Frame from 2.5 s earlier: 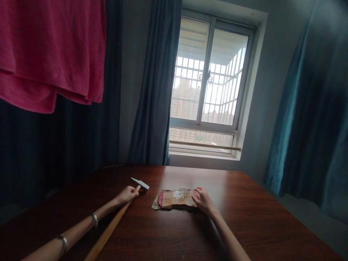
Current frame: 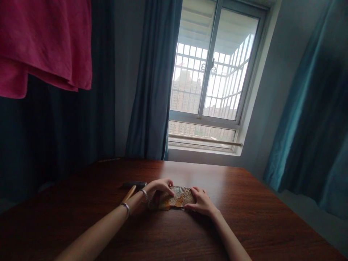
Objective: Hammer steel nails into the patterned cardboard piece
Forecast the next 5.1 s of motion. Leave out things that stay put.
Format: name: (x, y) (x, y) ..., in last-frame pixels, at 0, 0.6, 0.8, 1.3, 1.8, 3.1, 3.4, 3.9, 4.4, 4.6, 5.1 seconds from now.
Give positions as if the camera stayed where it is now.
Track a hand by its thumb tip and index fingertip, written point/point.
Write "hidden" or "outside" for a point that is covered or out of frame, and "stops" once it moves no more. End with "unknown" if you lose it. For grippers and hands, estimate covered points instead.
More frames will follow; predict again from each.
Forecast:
patterned cardboard piece: (177, 199) (178, 198) (178, 198) (182, 200) (184, 203) (193, 200) (234, 203) (272, 218) (270, 216) (275, 221) (268, 214)
left hand: (173, 196)/(173, 191) (175, 196)/(173, 191) (174, 198)/(175, 190) (168, 211)/(174, 191) (167, 211)/(174, 192) (164, 191)/(165, 179) (166, 198)/(169, 188) (167, 200)/(169, 191) (167, 201)/(169, 193) (166, 202)/(169, 194) (162, 202)/(168, 194)
right hand: (187, 207)/(189, 189) (187, 209)/(190, 187) (187, 209)/(189, 190) (190, 194)/(190, 189) (192, 199)/(191, 197) (203, 199)/(199, 198) (242, 205)/(237, 202) (282, 221)/(285, 223) (279, 216)/(276, 216) (248, 226)/(246, 217) (266, 217)/(282, 216)

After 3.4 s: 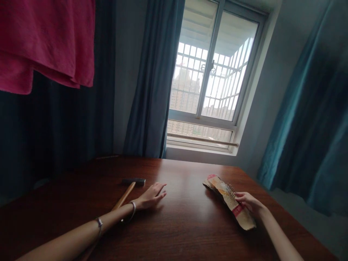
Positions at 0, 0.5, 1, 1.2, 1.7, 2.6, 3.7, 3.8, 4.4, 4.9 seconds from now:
patterned cardboard piece: (229, 199) (263, 212) (261, 211) (265, 215) (260, 210) (175, 195) (165, 189) stops
steel nail: hidden hidden hidden hidden hidden hidden (172, 183) (173, 182) (176, 180) (169, 194)
left hand: (165, 194)/(168, 185) (166, 196)/(168, 188) (165, 197)/(168, 190) (165, 198)/(168, 190) (161, 197)/(166, 191) (143, 194)/(148, 187) (153, 194)/(155, 188) (152, 195)/(153, 188) (161, 183)/(161, 178) (157, 189)/(155, 190)
right hand: (236, 200)/(231, 198) (272, 215)/(274, 217) (269, 211)/(267, 211) (241, 220)/(239, 212) (257, 212)/(272, 211) (182, 202)/(184, 190) (174, 184)/(172, 184) (174, 183)/(172, 183) (176, 179)/(175, 181) (171, 196)/(172, 195)

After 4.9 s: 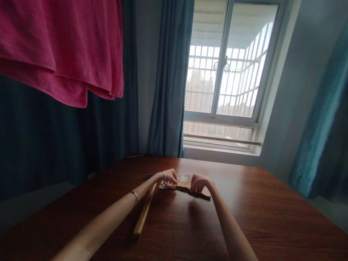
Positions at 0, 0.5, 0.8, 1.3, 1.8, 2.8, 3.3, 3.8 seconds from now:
steel nail: (189, 190) (184, 193) (180, 196) (180, 196) (180, 196) (180, 196) hidden hidden
left hand: (178, 184)/(176, 185) (175, 190)/(175, 189) (183, 177)/(182, 177) (188, 177)/(188, 178) unknown

